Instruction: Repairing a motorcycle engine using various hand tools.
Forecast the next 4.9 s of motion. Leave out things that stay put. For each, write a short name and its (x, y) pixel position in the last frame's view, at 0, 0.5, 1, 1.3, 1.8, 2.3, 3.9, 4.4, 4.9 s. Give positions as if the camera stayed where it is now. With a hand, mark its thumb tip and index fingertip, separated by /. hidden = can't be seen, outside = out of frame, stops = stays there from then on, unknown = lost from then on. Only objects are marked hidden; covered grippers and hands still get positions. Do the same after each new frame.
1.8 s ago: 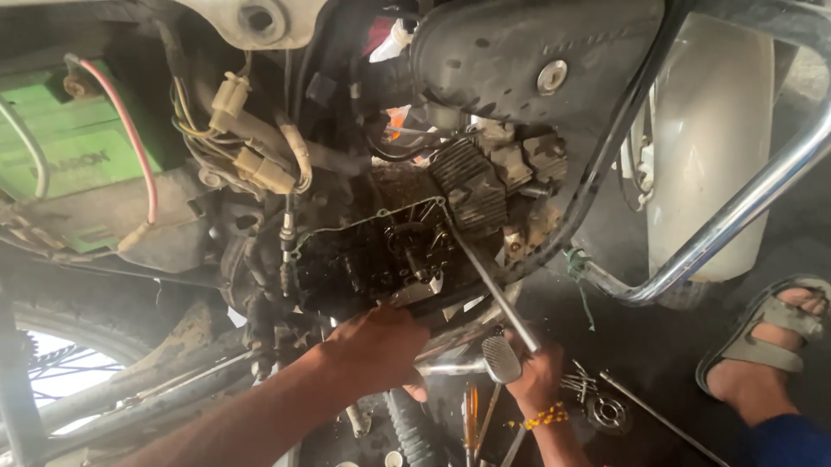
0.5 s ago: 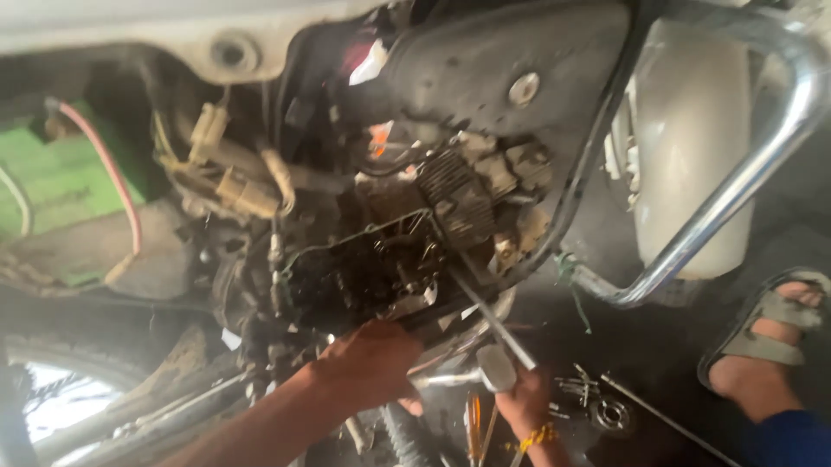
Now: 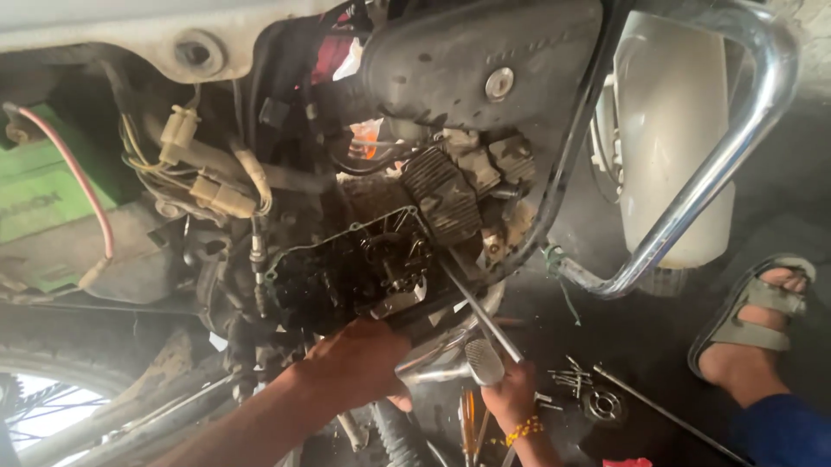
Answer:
long steel T-handle socket wrench: (480, 311) (475, 308) (479, 308) (494, 325) (482, 315) (487, 325) hidden hidden hidden
left hand: (404, 409)/(393, 366) (402, 408)/(390, 368) (402, 409)/(391, 367) (404, 408)/(393, 371) (401, 402)/(390, 389) (404, 396)/(392, 394) unknown

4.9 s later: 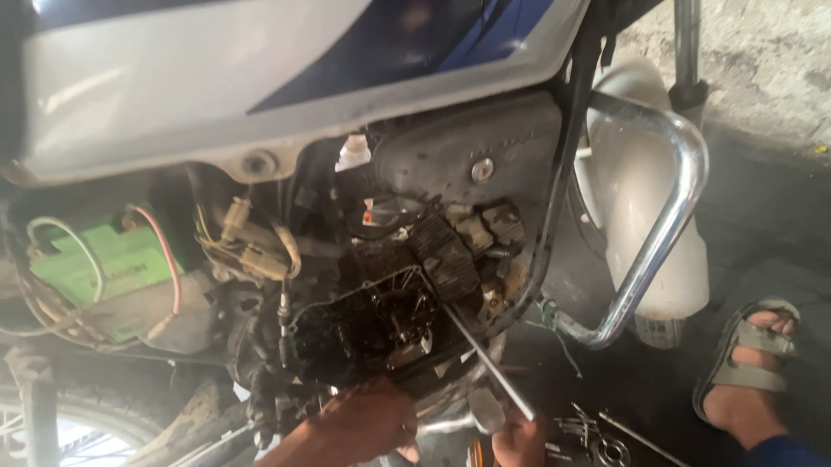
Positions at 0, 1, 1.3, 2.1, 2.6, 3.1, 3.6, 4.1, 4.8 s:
long steel T-handle socket wrench: hidden (476, 345) (473, 348) (472, 344) (470, 335) (474, 338) (479, 342) (478, 346) (488, 357)
left hand: (400, 458)/(400, 452) (420, 444)/(410, 437) (419, 449)/(409, 437) (421, 453)/(408, 438) (421, 450)/(411, 431) (419, 454)/(410, 438) stops

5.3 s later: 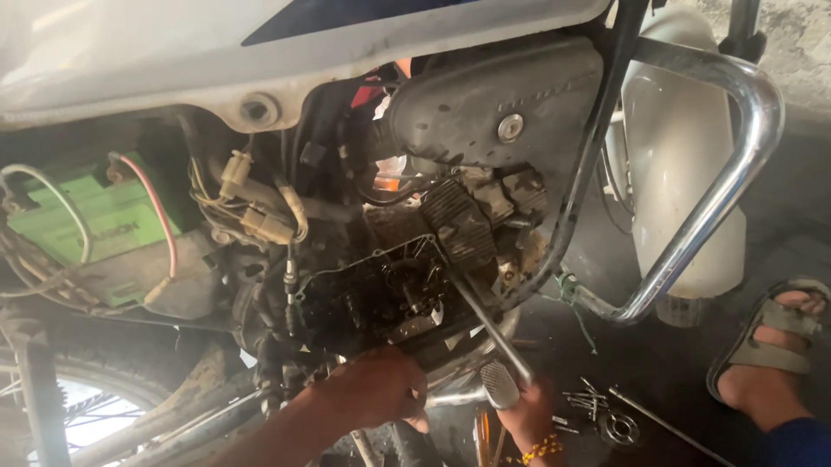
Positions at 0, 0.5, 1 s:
long steel T-handle socket wrench: (492, 330) (507, 327) (512, 321)
left hand: (423, 428)/(411, 411) (425, 405)/(424, 376) (466, 279)/(453, 281)
right hand: (495, 382)/(498, 381) (503, 369)/(504, 377) (513, 365)/(511, 359)

